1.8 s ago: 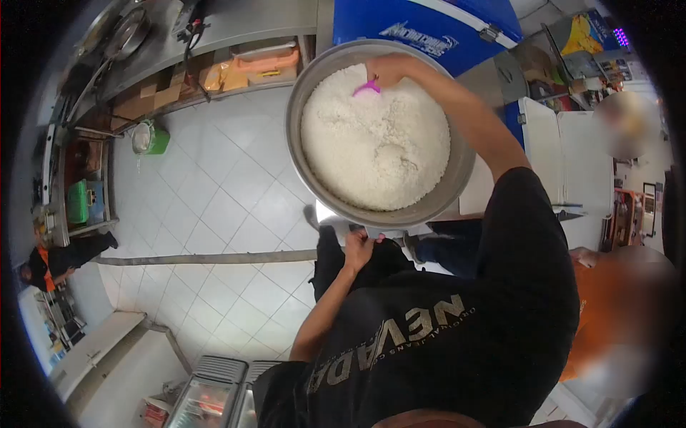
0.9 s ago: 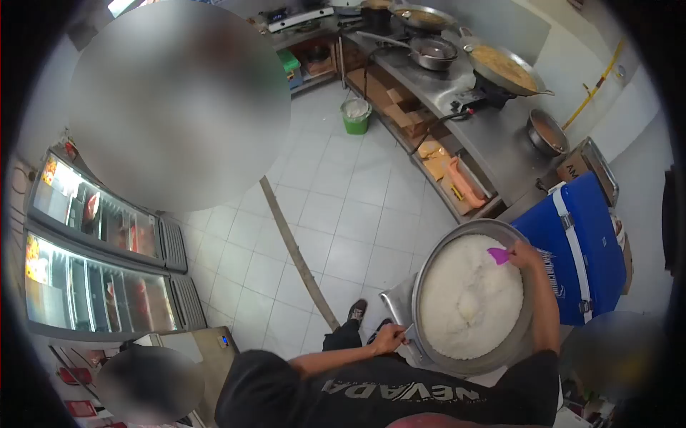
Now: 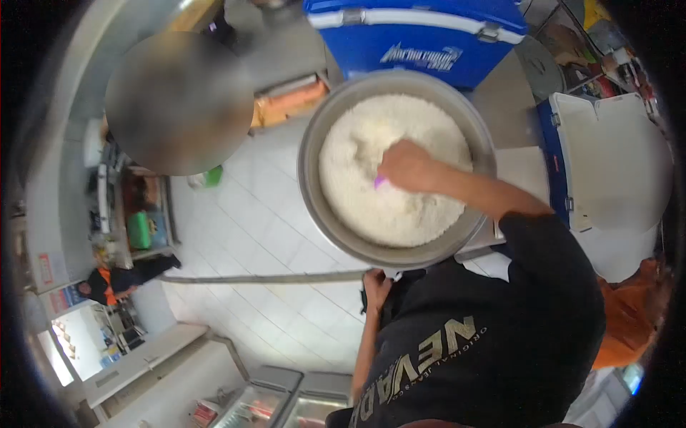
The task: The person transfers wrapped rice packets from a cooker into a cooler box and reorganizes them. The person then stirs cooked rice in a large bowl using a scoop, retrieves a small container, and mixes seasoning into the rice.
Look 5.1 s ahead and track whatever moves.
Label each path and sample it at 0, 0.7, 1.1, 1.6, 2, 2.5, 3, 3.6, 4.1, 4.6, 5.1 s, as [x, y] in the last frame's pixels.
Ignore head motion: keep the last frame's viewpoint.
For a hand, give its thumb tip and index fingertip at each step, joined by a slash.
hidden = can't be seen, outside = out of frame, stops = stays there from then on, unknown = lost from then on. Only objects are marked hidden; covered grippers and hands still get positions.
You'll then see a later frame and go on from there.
purple plastic rice scoop: [379, 180] [329, 129] [342, 172] [379, 222] [408, 132] [386, 154] [366, 113] [419, 169] [344, 118] [384, 164] [331, 142]
left hand: [387, 275]/[385, 272] [391, 267]/[395, 264] [403, 272]/[407, 267] [399, 268]/[401, 264] [397, 268]/[399, 262] [396, 273]/[401, 266] [397, 271]/[401, 266] [397, 273]/[400, 262] [396, 271]/[400, 266] [397, 274]/[401, 266] [395, 269]/[398, 260]
right hand: [392, 174]/[392, 176] [350, 122]/[342, 122] [359, 166]/[357, 165] [401, 224]/[397, 214] [424, 133]/[425, 121] [403, 154]/[402, 149] [378, 110]/[380, 102] [439, 169]/[435, 162] [359, 109]/[355, 107] [405, 162]/[394, 157] [351, 136]/[334, 133]

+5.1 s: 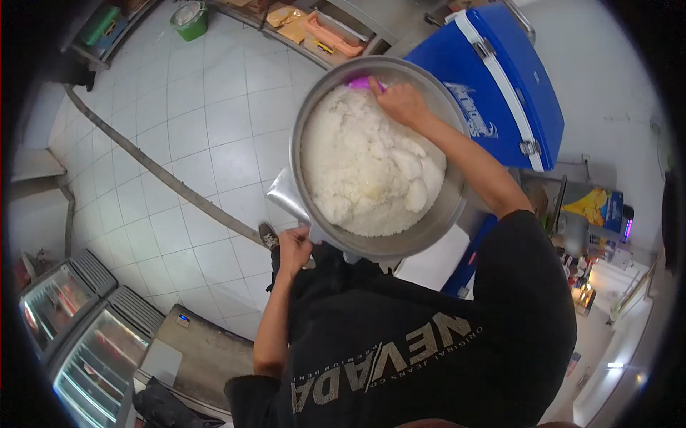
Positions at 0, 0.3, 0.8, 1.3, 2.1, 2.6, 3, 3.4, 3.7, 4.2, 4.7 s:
purple plastic rice scoop: [366, 83] [364, 92] [424, 132] [338, 101] [335, 130] [354, 126] [335, 111] [336, 124] [411, 128] [467, 214] [422, 213]
left hand: [309, 234]/[318, 228] [311, 235]/[320, 230] [313, 235]/[319, 231] [312, 232]/[317, 229] [310, 232]/[318, 229] [310, 234]/[318, 229] [309, 237]/[316, 234] [309, 238]/[318, 236] [303, 235]/[297, 236] [320, 233]/[318, 228] [320, 236]/[315, 237]
right hand: [386, 96]/[375, 81] [378, 97]/[373, 95] [449, 140]/[431, 121] [355, 114]/[358, 108] [365, 130]/[341, 124] [382, 130]/[364, 121] [369, 116]/[344, 103] [352, 127]/[355, 122] [426, 150]/[414, 130] [455, 237]/[459, 226] [411, 237]/[410, 231]

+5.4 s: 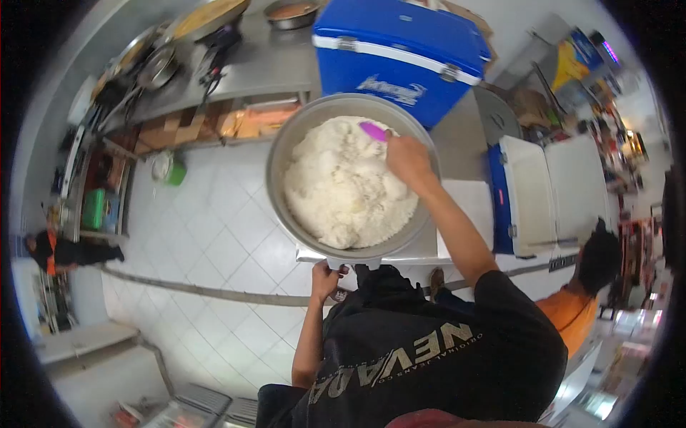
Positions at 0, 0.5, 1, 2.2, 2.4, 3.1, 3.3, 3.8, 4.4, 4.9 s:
purple plastic rice scoop: [376, 132] [352, 114] [351, 117] [349, 114] [349, 113] [351, 132] [347, 154] [330, 123] [351, 145] [380, 128]
right hand: [392, 143]/[394, 140] [363, 117]/[365, 117] [364, 117]/[364, 118] [359, 122]/[360, 120] [354, 121]/[356, 123] [358, 131]/[361, 126] [354, 161]/[358, 157] [347, 125]/[341, 117] [361, 145]/[363, 149] [385, 129]/[392, 125]

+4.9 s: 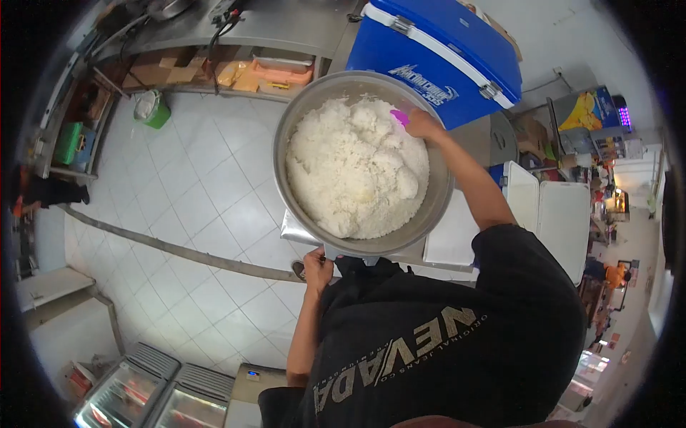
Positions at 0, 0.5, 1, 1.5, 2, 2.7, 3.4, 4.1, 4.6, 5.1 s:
purple plastic rice scoop: [401, 117] [369, 118] [391, 108] [386, 120] [437, 118] [417, 117] [394, 117] [400, 128] [426, 139] [414, 157]
left hand: [330, 257]/[336, 252] [327, 259]/[336, 250] [326, 264]/[333, 253] [330, 255]/[335, 250] [336, 253]/[334, 251] [329, 246]/[318, 256] [326, 260]/[324, 255] stops
right hand: [408, 119]/[413, 117] [390, 129]/[389, 126] [400, 121]/[400, 117] [408, 134]/[402, 121] [432, 139]/[440, 127] [401, 138]/[402, 135] [409, 137]/[405, 131] [406, 131]/[410, 132] [437, 145]/[439, 141] [414, 155]/[416, 158]

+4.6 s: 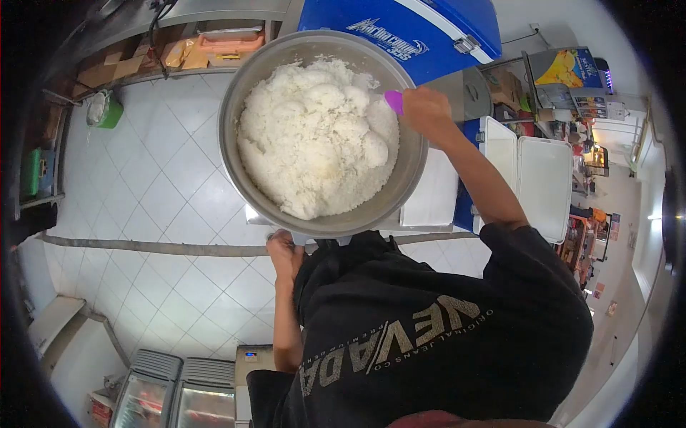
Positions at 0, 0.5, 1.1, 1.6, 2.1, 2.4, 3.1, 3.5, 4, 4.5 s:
purple plastic rice scoop: [394, 101] [381, 121] [386, 92] [381, 115] [361, 117] [352, 127] [331, 150] [258, 171] [296, 147] [249, 166]
left hand: [300, 239]/[295, 241] [299, 243]/[297, 237] [298, 245]/[296, 236] [297, 239]/[296, 232] [297, 241]/[296, 233] [297, 245]/[297, 234] [296, 243]/[297, 236] [299, 242]/[302, 230] [300, 239]/[305, 233] [293, 248]/[307, 248]
right hand: [408, 107]/[410, 103] [381, 118]/[384, 121] [399, 101]/[397, 97] [382, 114]/[386, 107] [389, 133]/[385, 125] [339, 136]/[339, 135] [365, 155]/[363, 146] [270, 152]/[262, 150] [317, 131]/[293, 136] [257, 155]/[257, 153]

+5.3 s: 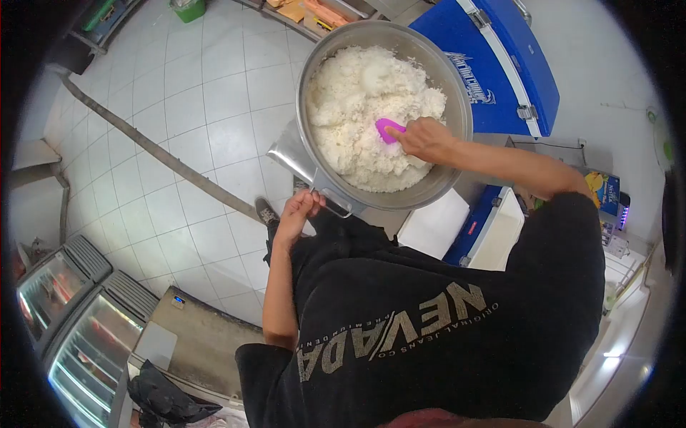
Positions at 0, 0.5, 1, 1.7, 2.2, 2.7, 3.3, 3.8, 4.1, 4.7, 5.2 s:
purple plastic rice scoop: [390, 131] [408, 111] [364, 126] [393, 216] hidden hidden hidden hidden outside [390, 138] [449, 29]
small white bowl: hidden hidden hidden hidden hidden hidden outside outside [229, 411] [167, 291] [127, 31]
left hand: [310, 192]/[318, 203] [309, 193]/[318, 202] [310, 192]/[318, 201] [312, 186]/[323, 187] [269, 342]/[267, 335] outside outside outside [213, 413]/[218, 405] [149, 284]/[165, 274] [117, 27]/[134, 21]
right hand: [411, 139]/[398, 132] [443, 120]/[418, 101] [386, 124]/[373, 114] [414, 132]/[419, 121] [240, 244]/[234, 236] [221, 396]/[216, 395] outside outside [224, 423]/[218, 415] [398, 130]/[410, 136] [462, 36]/[475, 56]

